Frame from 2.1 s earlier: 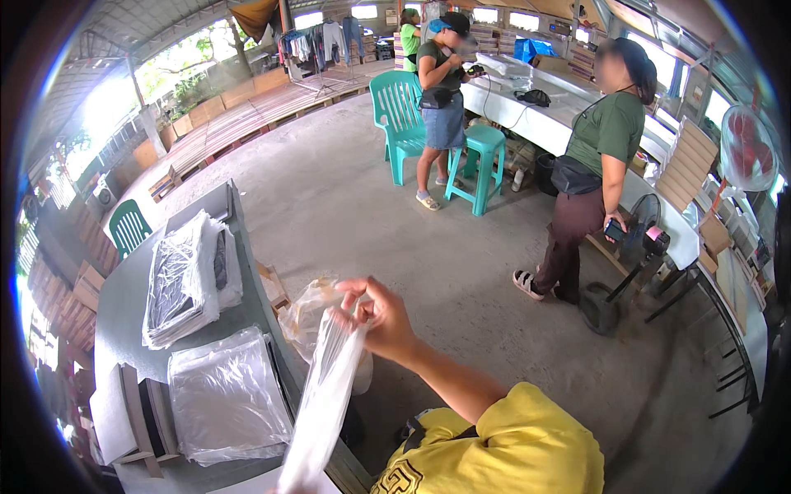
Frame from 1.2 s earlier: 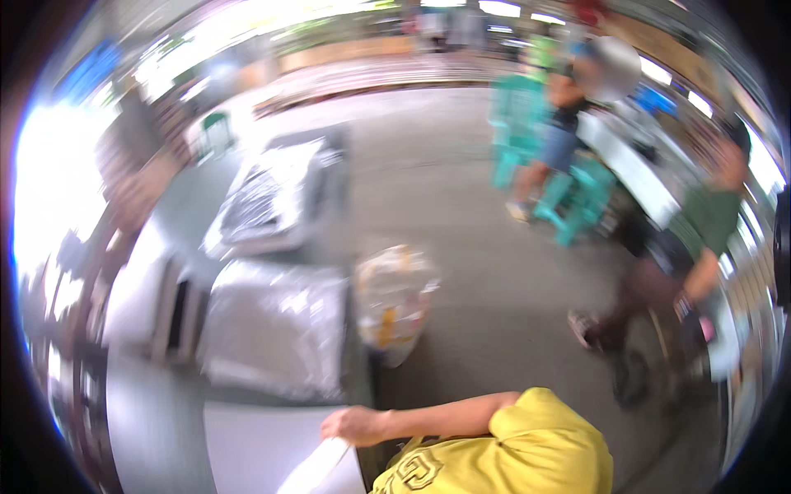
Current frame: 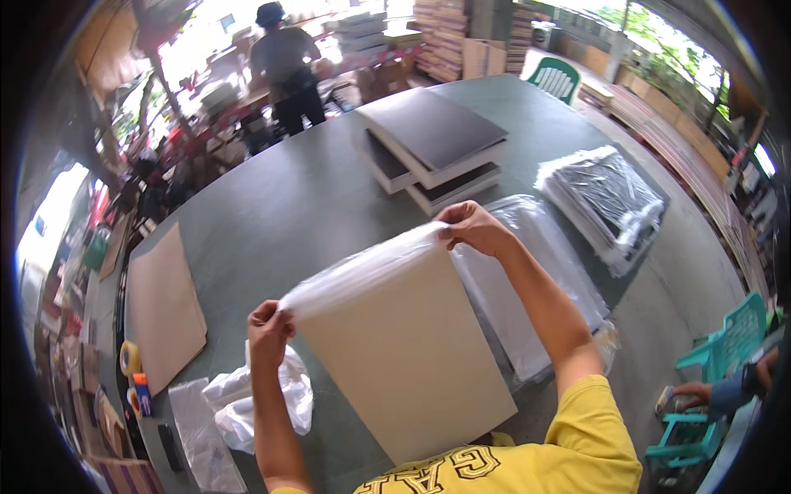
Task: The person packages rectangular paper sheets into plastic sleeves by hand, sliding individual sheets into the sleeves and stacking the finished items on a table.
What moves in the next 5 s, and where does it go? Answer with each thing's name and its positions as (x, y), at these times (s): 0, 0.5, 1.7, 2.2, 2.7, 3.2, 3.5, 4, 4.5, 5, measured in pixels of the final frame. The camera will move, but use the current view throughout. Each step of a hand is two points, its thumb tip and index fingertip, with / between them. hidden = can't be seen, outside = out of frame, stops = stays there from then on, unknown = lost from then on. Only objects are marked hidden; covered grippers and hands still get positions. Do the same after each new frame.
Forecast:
clear plastic sleeve: (365, 269) (478, 310) (480, 361) (464, 344) (458, 371) (469, 359) (570, 260) (523, 280) stops
black and white paper sheet: (402, 352) (550, 387) (541, 421) (507, 403) (489, 391) (502, 380) (574, 267) (524, 284) stops
clear plastic sleeve: (266, 401) (266, 401) (266, 401) (266, 401) (266, 401) (266, 401) (266, 401) (266, 401) (264, 391) (273, 387)
left hand: (284, 310)/(284, 303) (412, 395)/(414, 391) (417, 421)/(421, 408) (413, 413)/(415, 404) (370, 428)/(371, 425) (387, 434)/(390, 437) (437, 469)/(447, 468) (399, 462)/(404, 458) (290, 397)/(274, 385) (271, 385)/(268, 384)
right hand: (437, 235)/(428, 226) (536, 380)/(525, 375) (501, 447)/(517, 432) (530, 386)/(540, 367) (513, 460)/(519, 433) (488, 438)/(493, 415) (587, 338)/(585, 335) (548, 344)/(545, 344) (578, 314)/(572, 335) (537, 316)/(538, 326)

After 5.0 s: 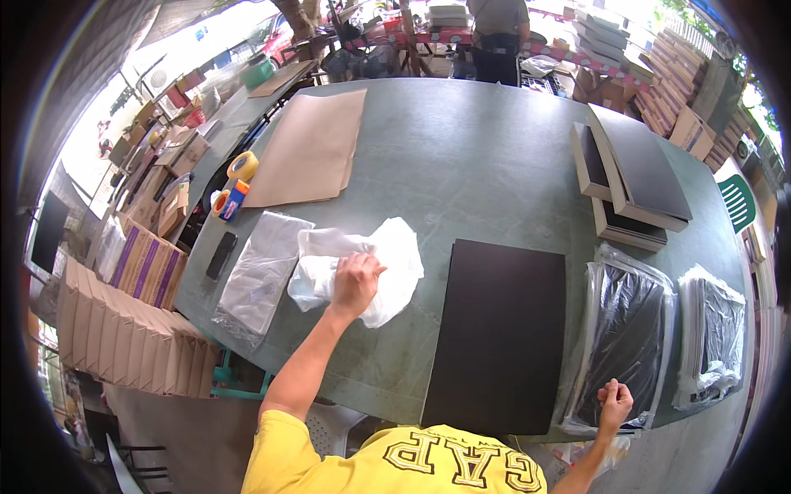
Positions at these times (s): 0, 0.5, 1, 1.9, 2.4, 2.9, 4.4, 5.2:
clear plastic sleeve: (377, 272) (455, 296) (432, 370) (432, 370) (432, 370) (432, 370) (442, 368) (461, 344)
left hand: (378, 269)/(375, 267) (464, 324)/(465, 322) (403, 438)/(401, 432) (378, 449)/(383, 438) (405, 463)/(406, 455) (397, 456)/(403, 449) (478, 354)/(481, 345) (419, 344)/(424, 335)
right hand: (612, 380)/(606, 390) (555, 346)/(526, 346) (491, 458)/(489, 452) (495, 480)/(494, 474) (504, 482)/(497, 484) (501, 472)/(497, 476) (510, 389)/(506, 391) (564, 339)/(555, 343)

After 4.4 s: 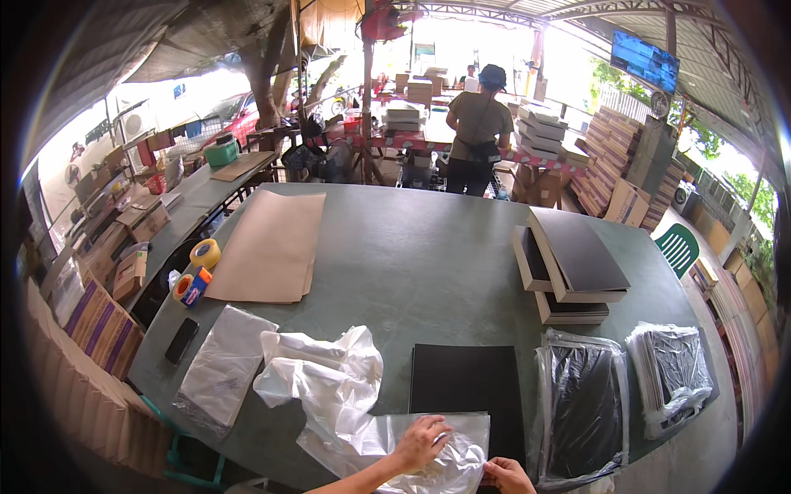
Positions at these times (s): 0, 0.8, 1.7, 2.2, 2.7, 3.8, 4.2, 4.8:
clear plastic sleeve: (414, 454) (430, 431) (505, 459) (489, 468) (514, 383) (441, 421) (489, 393) (451, 381)
crumpled translucent plastic sleeve: hidden hidden hidden hidden (402, 377) (386, 354) (373, 401) (395, 418)
left hand: (445, 439)/(447, 431) (391, 435)/(395, 428) (487, 463)/(486, 460) (481, 446)/(476, 452) (406, 432)/(411, 429) (377, 385)/(373, 382) (408, 463)/(409, 451) (379, 362)/(381, 354)
right hand: (481, 464)/(477, 466) (523, 414)/(516, 418) (534, 428)/(533, 430) outside (545, 384)/(544, 379) (493, 483)/(492, 476) (538, 375)/(536, 359) (518, 388)/(512, 377)

